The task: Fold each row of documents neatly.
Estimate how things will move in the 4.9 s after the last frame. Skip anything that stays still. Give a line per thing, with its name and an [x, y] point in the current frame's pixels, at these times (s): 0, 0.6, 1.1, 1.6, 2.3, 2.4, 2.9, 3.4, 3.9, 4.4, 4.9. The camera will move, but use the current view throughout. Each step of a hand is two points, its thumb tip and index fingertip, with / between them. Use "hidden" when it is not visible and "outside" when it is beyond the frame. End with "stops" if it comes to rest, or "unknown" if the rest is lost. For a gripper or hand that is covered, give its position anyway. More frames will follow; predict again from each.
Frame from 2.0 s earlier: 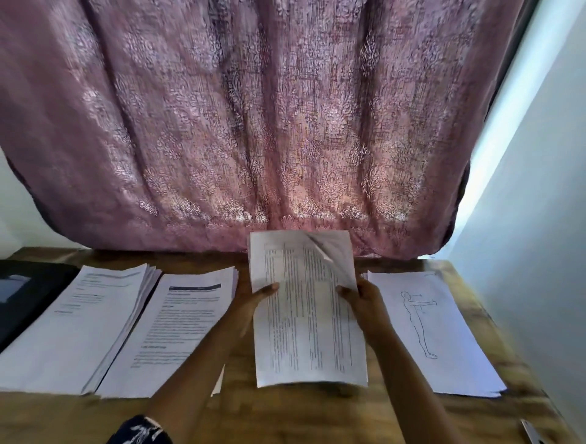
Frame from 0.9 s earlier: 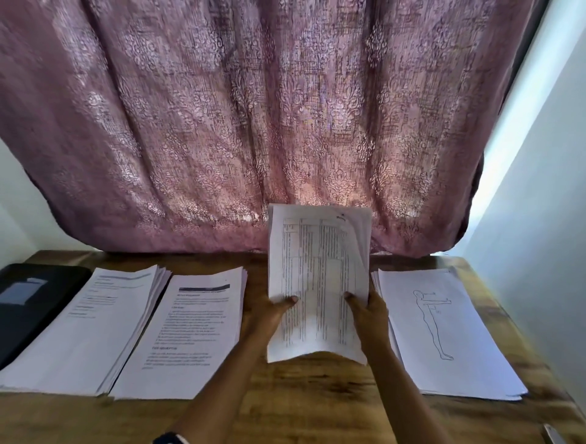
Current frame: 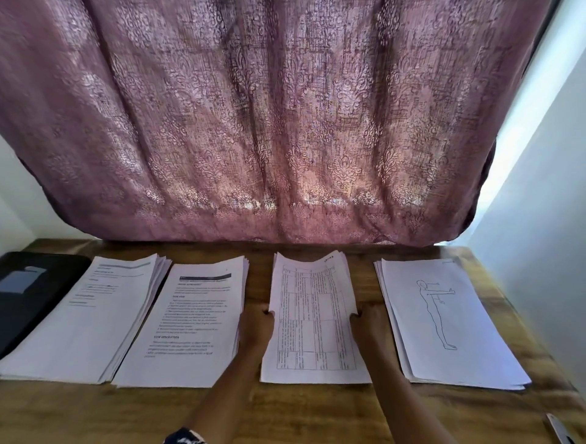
stack of papers with human figure drawing: [445, 320] [445, 320] [445, 320] [445, 320] [441, 333] [441, 341] [434, 346] [432, 359] [434, 358] [437, 356] [452, 350]
left hand: [272, 308]/[275, 315] [306, 328]/[293, 300] [309, 327]/[297, 302] [408, 321]/[394, 303] [415, 329]/[394, 309] [418, 339]/[392, 318] [419, 308]/[392, 289] [413, 316]/[405, 297] [420, 308]/[405, 297] [419, 300]/[399, 280] [405, 317]/[401, 313]
right hand: [356, 313]/[353, 316] [311, 300]/[316, 279] [331, 319]/[344, 294] [459, 321]/[465, 307] [462, 331]/[468, 312] [462, 339]/[466, 321] [431, 306]/[438, 287] [438, 318]/[445, 299] [445, 315]/[455, 291] [451, 318]/[443, 313] [439, 345]/[428, 346]

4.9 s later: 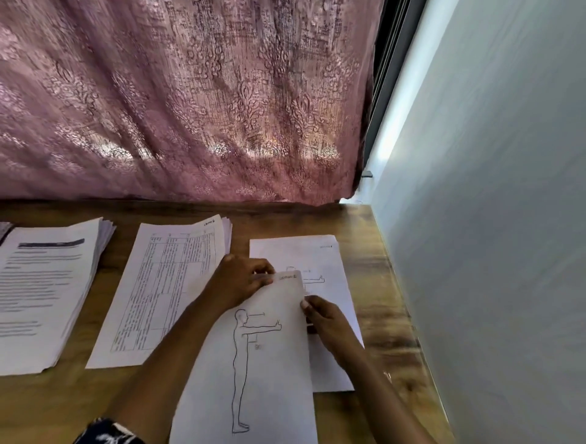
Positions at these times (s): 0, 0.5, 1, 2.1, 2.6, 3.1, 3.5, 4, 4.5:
stack of papers with human figure drawing: [311, 307] [311, 307] [311, 307] [325, 314] [318, 352] [318, 352] [318, 352] [318, 352] [320, 309]
left hand: [274, 275]/[274, 270] [303, 274]/[299, 257] [309, 274]/[303, 260] [301, 270]/[293, 247] [274, 292]/[262, 269] [276, 304]/[267, 282] [275, 259]/[273, 255] [287, 280]/[287, 264] [266, 279]/[265, 268]
right hand: [302, 303]/[293, 303] [323, 266]/[331, 242] [336, 258]/[326, 256] [386, 194]/[383, 196] [411, 146]/[406, 149] [374, 223]/[372, 221] [347, 250]/[343, 250] [312, 298]/[299, 304] [314, 268]/[323, 239]

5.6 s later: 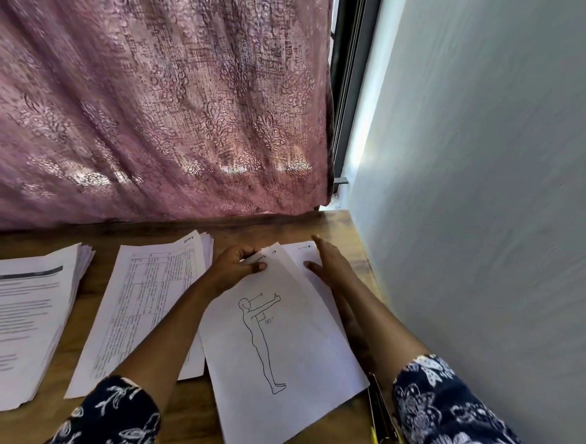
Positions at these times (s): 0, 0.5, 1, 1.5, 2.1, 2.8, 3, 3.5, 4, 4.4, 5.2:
stack of papers with human figure drawing: [277, 331] [283, 305] [287, 307] [273, 260] [286, 221] [295, 217] [286, 218] [278, 273] [276, 317] [282, 332] [287, 336]
left hand: [268, 263]/[268, 260] [284, 253]/[283, 249] [292, 244]/[277, 220] [260, 222]/[244, 209] [268, 232]/[258, 221] [267, 255]/[262, 244] [267, 260]/[262, 253] [258, 301]/[244, 287] [274, 287]/[256, 253] [284, 283]/[270, 259] [280, 275]/[268, 262]
right hand: [305, 262]/[314, 235] [313, 251]/[323, 236] [317, 278]/[324, 262] [316, 227]/[316, 219] [314, 225]/[317, 224] [309, 251]/[314, 246] [302, 260]/[304, 259] [315, 285]/[316, 278] [316, 319]/[324, 306] [324, 336]/[332, 317] [306, 277]/[321, 257]

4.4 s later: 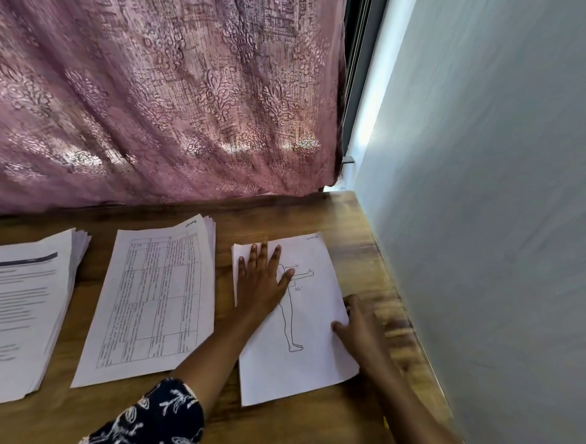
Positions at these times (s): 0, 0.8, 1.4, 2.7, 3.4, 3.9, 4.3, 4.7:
stack of papers with human figure drawing: [290, 316] [295, 320] [295, 320] [295, 320] [295, 320] [295, 318] [296, 316] [301, 273]
left hand: [292, 267]/[276, 242] [288, 259]/[273, 245] [288, 265]/[284, 245] [289, 266]/[287, 246] [288, 266]/[286, 242] [285, 257]/[282, 238] [292, 263]/[285, 246] [279, 207]/[235, 175]
right hand: [334, 319]/[342, 300] [314, 260]/[329, 240] [314, 260]/[317, 242] [316, 265]/[322, 236] [316, 266]/[311, 257] [323, 253]/[335, 247] [325, 273]/[319, 276] [346, 244]/[338, 245]

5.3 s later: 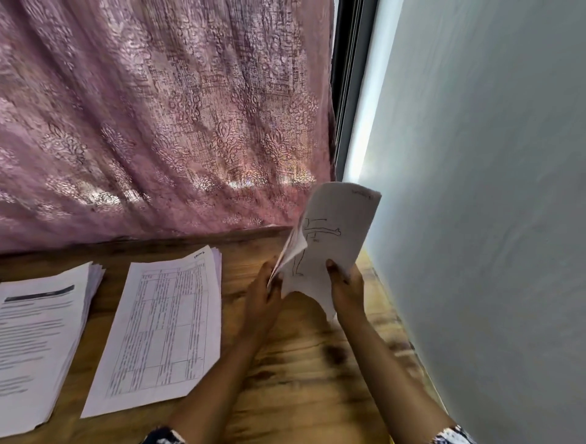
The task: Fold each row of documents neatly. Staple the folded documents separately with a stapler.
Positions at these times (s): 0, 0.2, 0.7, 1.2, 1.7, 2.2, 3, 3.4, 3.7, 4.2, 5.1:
stack of papers with printed table: [163, 328] [163, 328] [163, 328] [163, 328] [163, 328] [168, 318] [191, 307] stops
stack of papers with human figure drawing: [320, 249] [303, 255] [296, 293] [309, 279] stops
stack of densely printed papers with dark header: [32, 339] [32, 339] [32, 339] [32, 339] [32, 339] [32, 339] [9, 346] outside outside stops
left hand: [282, 274]/[283, 257] [273, 270]/[264, 255] [269, 307]/[258, 286] [270, 304]/[257, 283] [237, 340]/[227, 308] [156, 397]/[161, 358] outside outside outside outside outside
right hand: [327, 258]/[329, 251] [339, 259]/[344, 252] [328, 286]/[335, 272] [318, 285]/[330, 266] [282, 315]/[279, 295] [196, 379]/[191, 351] outside/[2, 405] outside outside outside outside

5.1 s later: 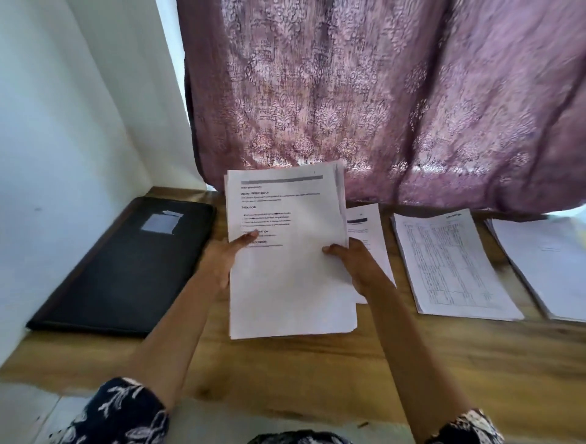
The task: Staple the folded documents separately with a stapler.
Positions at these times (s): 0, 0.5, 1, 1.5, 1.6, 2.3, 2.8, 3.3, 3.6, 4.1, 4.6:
stack of sparsely printed papers with gray header: [289, 252] [414, 262] [436, 270] [428, 290] [445, 291] [466, 316] [487, 300] [494, 295] [495, 314] [518, 346] [516, 351]
left hand: [261, 234]/[257, 225] [405, 288]/[393, 269] [466, 314]/[436, 319] [452, 328]/[445, 317] [478, 333]/[465, 319] [425, 311]/[419, 301] [507, 327]/[469, 314] [460, 337]/[448, 337] [457, 328]/[449, 327] [464, 395]/[455, 390] [472, 403]/[466, 398]
right hand: [321, 248]/[321, 242] [443, 291]/[446, 298] [475, 319]/[478, 313] [517, 336]/[510, 326] [516, 338]/[510, 323] [567, 323]/[559, 310] [559, 336]/[566, 330] [565, 341]/[575, 332] outside outside [512, 365]/[523, 329]

